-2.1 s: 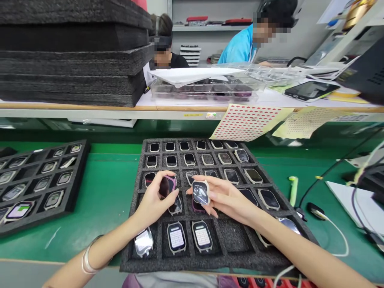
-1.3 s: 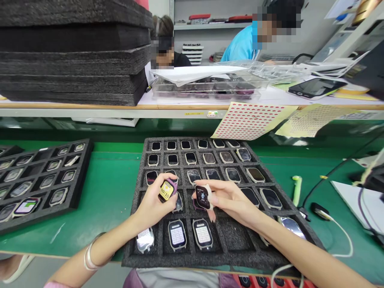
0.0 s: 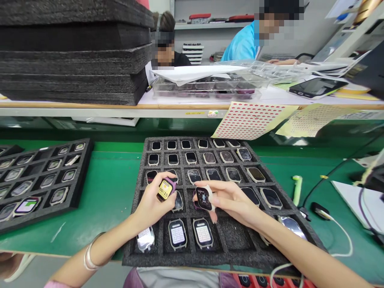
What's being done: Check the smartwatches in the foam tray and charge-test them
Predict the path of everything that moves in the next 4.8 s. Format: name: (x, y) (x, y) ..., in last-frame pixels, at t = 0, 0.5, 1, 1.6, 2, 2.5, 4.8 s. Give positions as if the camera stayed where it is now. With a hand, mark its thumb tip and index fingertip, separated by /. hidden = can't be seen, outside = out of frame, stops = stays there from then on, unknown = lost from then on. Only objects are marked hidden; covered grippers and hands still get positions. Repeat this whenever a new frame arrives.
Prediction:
purple smartwatch: (166, 189) (176, 188) (178, 194) (174, 192) (168, 201) (157, 199) (147, 203)
silver smartwatch: (204, 198) (204, 194) (203, 199) (226, 225) (239, 234) stops
silver smartwatch: (178, 203) (178, 203) (178, 203) (178, 203) (178, 203) (178, 203) (189, 181)
left hand: (174, 192)/(175, 177) (177, 190)/(179, 176) (179, 196)/(184, 183) (177, 194)/(178, 182) (174, 201)/(174, 191) (164, 207)/(162, 185) (200, 189)/(195, 168)
right hand: (210, 197)/(194, 182) (204, 192)/(193, 175) (202, 196)/(191, 181) (230, 238)/(213, 209) (242, 241)/(224, 209) (192, 201)/(194, 195) unknown

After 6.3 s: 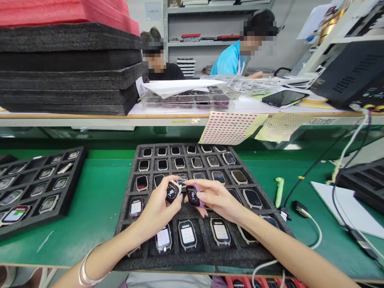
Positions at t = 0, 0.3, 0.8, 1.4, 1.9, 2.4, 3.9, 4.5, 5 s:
purple smartwatch: (193, 195) (193, 195) (194, 195) (193, 193) (191, 196) (185, 203) hidden hidden hidden
silver smartwatch: (173, 192) (172, 191) (170, 189) (169, 190) (169, 191) (166, 193) (168, 206) stops
silver smartwatch: (247, 234) (247, 234) (247, 234) (247, 234) (247, 234) hidden (251, 244) (279, 231) (267, 233)
left hand: (179, 194)/(180, 178) (178, 192)/(178, 175) (179, 193)/(177, 175) (167, 191)/(171, 176) (170, 192)/(173, 178) (170, 192)/(170, 178) (213, 205)/(211, 203) (216, 206)/(209, 192) (227, 219)/(219, 207)
right hand: (198, 194)/(184, 182) (198, 194)/(184, 181) (197, 193)/(184, 180) (193, 192)/(183, 176) (189, 195)/(182, 180) (186, 217)/(178, 192) (243, 241)/(244, 227) (281, 236)/(253, 202) (270, 237)/(247, 206)

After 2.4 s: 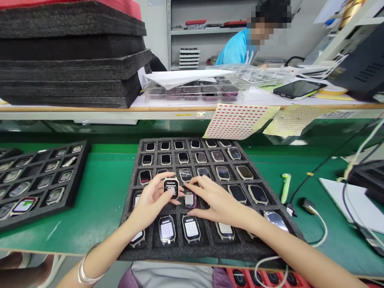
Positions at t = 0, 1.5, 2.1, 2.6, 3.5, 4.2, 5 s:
silver smartwatch: (171, 189) (199, 214) stops
silver smartwatch: hidden hidden (212, 202) (214, 209) (218, 210) stops
silver smartwatch: hidden (258, 241) (292, 230) (278, 231) (272, 233) stops
left hand: (175, 187)/(175, 174) (218, 201)/(216, 199) (222, 203)/(214, 187) (233, 216)/(225, 203) (224, 218)/(228, 204) stops
right hand: (191, 212)/(183, 187) (249, 237)/(250, 223) (293, 235)/(262, 199) (281, 235)/(256, 203) (272, 238)/(253, 205) (268, 237)/(249, 205) (271, 238)/(249, 205)

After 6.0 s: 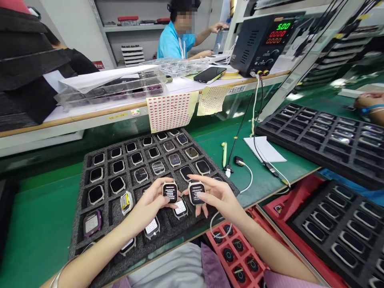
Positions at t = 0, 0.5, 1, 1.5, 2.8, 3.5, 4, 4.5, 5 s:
silver smartwatch: (170, 192) (169, 192) (168, 191) (162, 184) (160, 193) (161, 202) (161, 206) (162, 204) (161, 200)
silver smartwatch: (197, 193) (199, 192) (198, 217) stops
silver smartwatch: hidden hidden (218, 185) (220, 209) (205, 198) (207, 204) (211, 204) (212, 203) (211, 199)
black foam tray: (152, 186) (152, 186) (152, 186) (148, 192) stops
left hand: (171, 196)/(175, 181) (174, 189)/(174, 182) (174, 185)/(174, 182) (169, 195)/(167, 175) (168, 195)/(168, 187) (170, 201)/(169, 195) (172, 201)/(168, 194) (173, 201)/(167, 193) (171, 199)/(169, 191)
right hand: (196, 192)/(188, 173) (199, 205)/(191, 180) (218, 177)/(216, 175) (223, 203)/(219, 198) (212, 198)/(198, 184) (215, 206)/(195, 185) (221, 209)/(199, 185) (221, 208)/(199, 184) (218, 202)/(200, 180)

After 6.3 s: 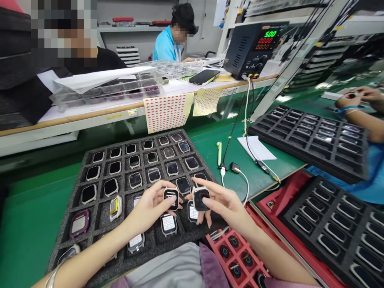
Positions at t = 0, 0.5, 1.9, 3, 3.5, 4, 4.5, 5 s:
silver smartwatch: (171, 198) (170, 195) hidden (155, 188) (155, 188) (155, 188) hidden hidden
silver smartwatch: (201, 198) (209, 195) (209, 195) (207, 194) (204, 191) (202, 188) (208, 195) (211, 197)
silver smartwatch: (183, 185) (183, 185) (174, 186) (184, 192) (177, 183) (176, 187) (177, 193) (181, 196)
left hand: (179, 197)/(177, 189) (178, 203)/(174, 186) (186, 190)/(185, 174) (188, 198)/(191, 181) (182, 196)/(179, 189) (181, 195)/(184, 177) (186, 199)/(184, 176) (184, 197)/(186, 186)
right hand: (203, 198)/(192, 177) (213, 192)/(202, 173) (215, 198)/(203, 180) (210, 196)/(199, 180) unknown

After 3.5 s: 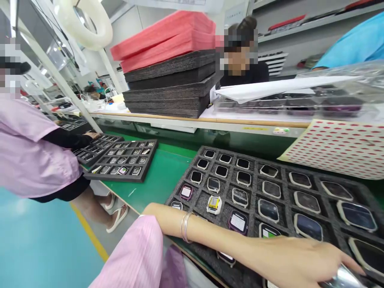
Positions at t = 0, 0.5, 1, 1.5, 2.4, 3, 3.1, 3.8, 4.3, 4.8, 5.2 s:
silver smartwatch: (342, 281) (341, 286) outside outside outside outside outside outside outside outside outside
left hand: outside outside outside/(371, 287) outside outside outside outside outside outside outside outside

